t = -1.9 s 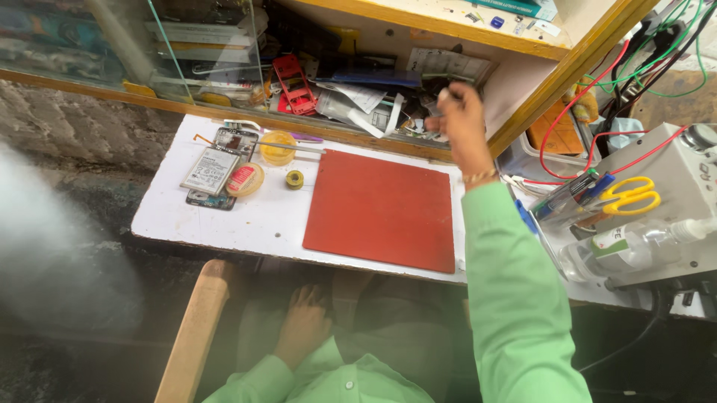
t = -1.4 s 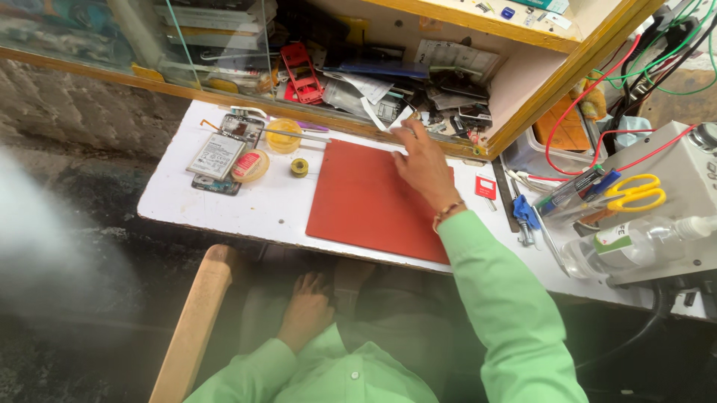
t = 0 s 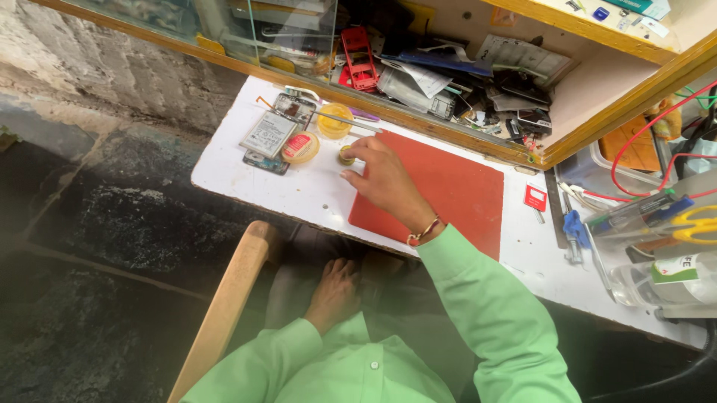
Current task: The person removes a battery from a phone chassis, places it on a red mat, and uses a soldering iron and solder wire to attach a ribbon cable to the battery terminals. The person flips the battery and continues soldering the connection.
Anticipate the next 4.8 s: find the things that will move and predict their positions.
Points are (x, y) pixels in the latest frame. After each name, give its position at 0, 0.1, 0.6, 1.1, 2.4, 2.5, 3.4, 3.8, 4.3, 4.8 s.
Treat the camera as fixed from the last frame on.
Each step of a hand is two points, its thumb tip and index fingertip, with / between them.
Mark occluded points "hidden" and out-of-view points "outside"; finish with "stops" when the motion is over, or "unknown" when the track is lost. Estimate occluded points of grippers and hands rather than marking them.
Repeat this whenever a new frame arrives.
silver phone battery with ribbon cable: (269, 134) (269, 134) (269, 134) (273, 125) (414, 171) (427, 180) (427, 208) (426, 210) (429, 208) (429, 201)
left hand: (361, 289)/(359, 280) (363, 289)/(361, 279) (338, 238)/(334, 242) (300, 137)/(259, 129) (427, 168)/(427, 155) (441, 175)/(440, 163) (458, 162)/(453, 176) (458, 163)/(453, 175) (462, 177)/(456, 176) (460, 187)/(463, 165)
right hand: (343, 177)/(344, 160) (336, 173)/(338, 156) (416, 214)/(416, 201) (503, 240)/(501, 234) (487, 212)/(494, 190) (472, 201)/(479, 179) (472, 201)/(472, 185) (471, 202)/(477, 184) (473, 200)/(480, 186) (473, 199)/(473, 190)

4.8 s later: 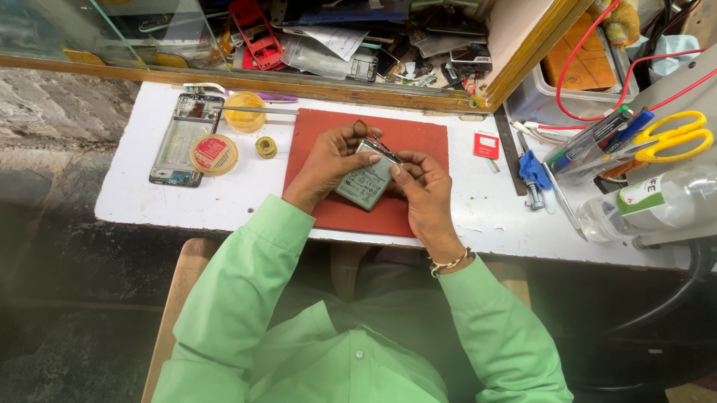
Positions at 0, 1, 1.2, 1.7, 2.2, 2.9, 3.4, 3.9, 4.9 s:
silver phone battery with ribbon cable: (367, 177) (350, 182) (350, 182) (349, 183) (352, 184) (351, 182) (343, 175) (343, 175) (354, 174)
thin metal scalpel tool: (261, 110) (261, 110) (261, 110) (261, 110) (261, 110) (261, 110) (261, 110) (273, 104) (430, 202)
left hand: (379, 158)/(381, 132) (385, 162)/(374, 156) (382, 161)/(372, 158) (379, 162)/(371, 161) (379, 169)/(378, 140) (379, 147)/(373, 131) (261, 111)/(262, 90) (279, 95)/(281, 91) (354, 180)/(364, 165)
right hand: (397, 168)/(398, 157) (401, 172)/(398, 176) (410, 169)/(408, 165) (412, 179)/(413, 168) (417, 213)/(415, 203) (411, 215)/(411, 207) (408, 212)/(406, 206) (406, 213)/(404, 209) (425, 199)/(418, 190)

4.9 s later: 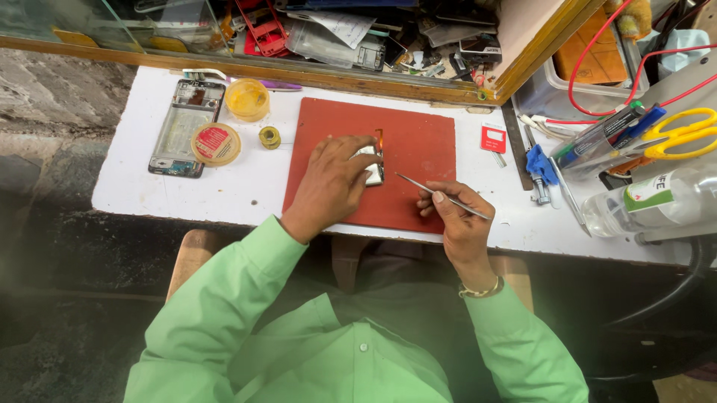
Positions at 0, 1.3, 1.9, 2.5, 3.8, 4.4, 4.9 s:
thin metal scalpel tool: (443, 196) (419, 195) (416, 197) (414, 200) (416, 205) (423, 191) (422, 190)
right hand: (437, 193)/(430, 184) (415, 201)/(405, 194) (414, 203)/(401, 198) (411, 206)/(400, 201) (410, 204)/(402, 203) (410, 189)/(409, 181) (408, 189)/(407, 179)

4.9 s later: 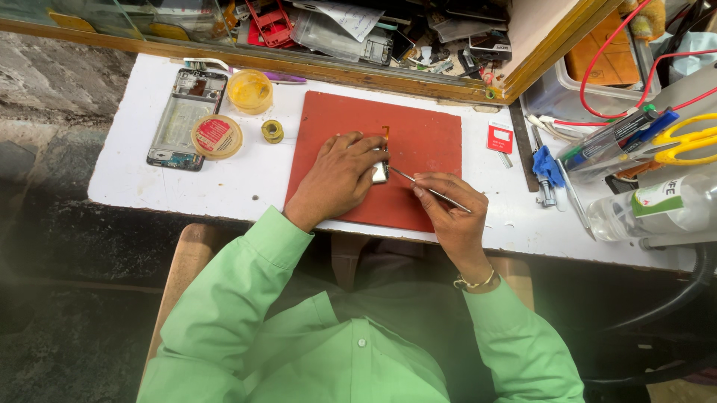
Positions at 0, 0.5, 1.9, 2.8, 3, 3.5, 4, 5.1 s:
silver phone battery with ribbon cable: hidden (378, 170) (376, 170) (367, 171) (365, 172) (362, 177) stops
thin metal scalpel tool: (431, 190) (432, 191) (467, 173) (461, 156) (464, 163) stops
black soldering iron: hidden hidden hidden hidden hidden hidden outside (519, 263)
right hand: (417, 189)/(417, 179) (418, 189)/(418, 181) (469, 172)/(469, 166) (465, 168)/(473, 160) (487, 167)/(497, 159) outside outside (514, 274)/(516, 246)

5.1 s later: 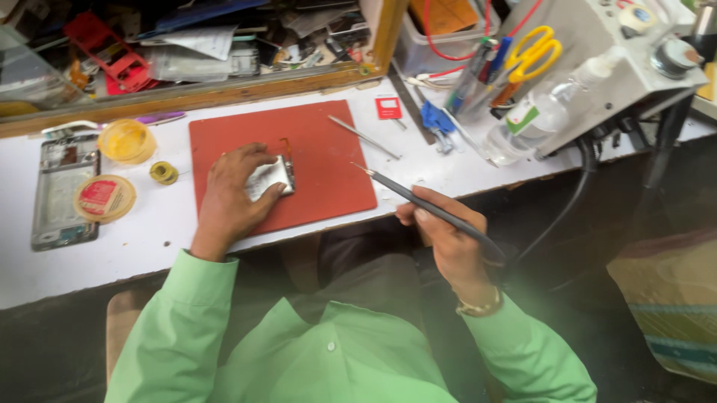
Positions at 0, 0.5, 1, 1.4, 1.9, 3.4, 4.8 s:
black soldering iron: (423, 204) (377, 173) (376, 198) (373, 222) (401, 216) (356, 230) (409, 234)
left hand: (281, 190)/(272, 163) (275, 191)/(263, 166) (279, 196)/(262, 169) stops
right hand: (422, 215)/(417, 190) (382, 172)/(377, 167) (366, 197)/(362, 186) (371, 227)/(368, 215) (413, 214)/(404, 218) (358, 236)/(344, 223) (420, 233)/(409, 227)

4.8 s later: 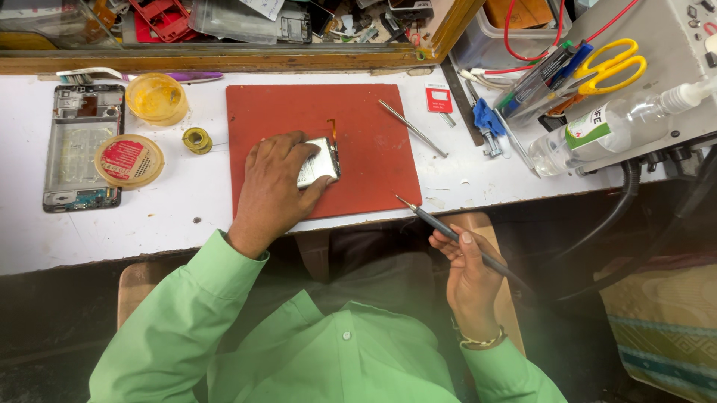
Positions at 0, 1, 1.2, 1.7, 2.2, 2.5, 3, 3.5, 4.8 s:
black soldering iron: (454, 235) (445, 222) (450, 239) (464, 212) (468, 198) (481, 199) (472, 201) (467, 207) (539, 216)
left hand: (329, 183)/(312, 151) (329, 182)/(314, 150) (329, 183)/(314, 151) (328, 181)/(313, 150) (357, 205)/(352, 162) (410, 209)/(391, 156) (405, 207)/(388, 175) (395, 200)/(383, 186) (329, 276)/(317, 270)
right hand: (467, 236)/(454, 228) (436, 215)/(434, 196) (440, 236)/(439, 217) (492, 216)/(468, 209) (499, 207)/(475, 199) (513, 208)/(489, 199) (505, 208)/(480, 202) (502, 209)/(476, 208) (539, 214)/(550, 206)

